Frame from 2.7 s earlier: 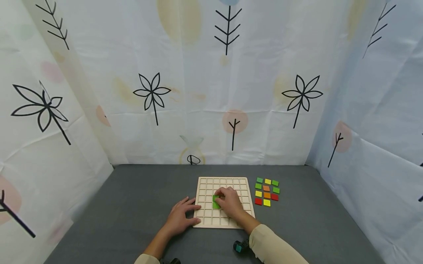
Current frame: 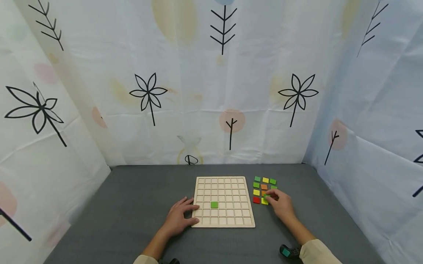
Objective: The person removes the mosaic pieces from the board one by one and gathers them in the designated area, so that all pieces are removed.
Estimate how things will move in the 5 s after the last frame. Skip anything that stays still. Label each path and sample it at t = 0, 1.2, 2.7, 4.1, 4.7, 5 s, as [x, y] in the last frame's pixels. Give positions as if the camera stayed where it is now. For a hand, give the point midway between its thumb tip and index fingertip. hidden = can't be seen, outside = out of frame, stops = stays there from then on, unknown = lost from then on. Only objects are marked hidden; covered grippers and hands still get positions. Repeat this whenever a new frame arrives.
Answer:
green square mosaic tile: [266, 197] [272, 202] stops
right hand: [266, 197] [273, 202] [246, 195] [216, 202] [214, 205] [214, 205]

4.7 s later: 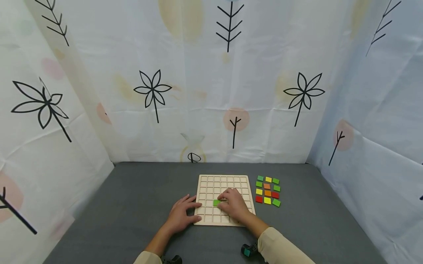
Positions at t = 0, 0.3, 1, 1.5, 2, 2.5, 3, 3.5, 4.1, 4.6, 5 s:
green square mosaic tile: [217, 202] [217, 202] [217, 203] [217, 203] [217, 203] [216, 203] [224, 197] [239, 186] [254, 181] [268, 185] [277, 191]
right hand: [217, 204] [217, 204] [217, 205] [217, 205] [216, 204] [215, 203] [223, 198] [237, 188] [253, 183] [268, 186] [279, 191]

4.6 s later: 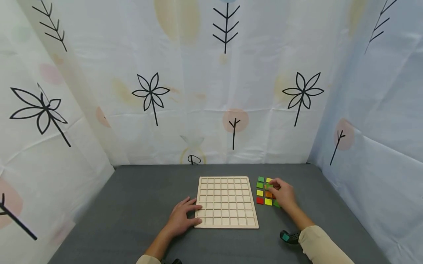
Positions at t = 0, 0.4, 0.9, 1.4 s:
green square mosaic tile: [268, 186] [278, 192] [284, 195] hidden
right hand: [269, 187] [280, 192] [285, 196] unknown

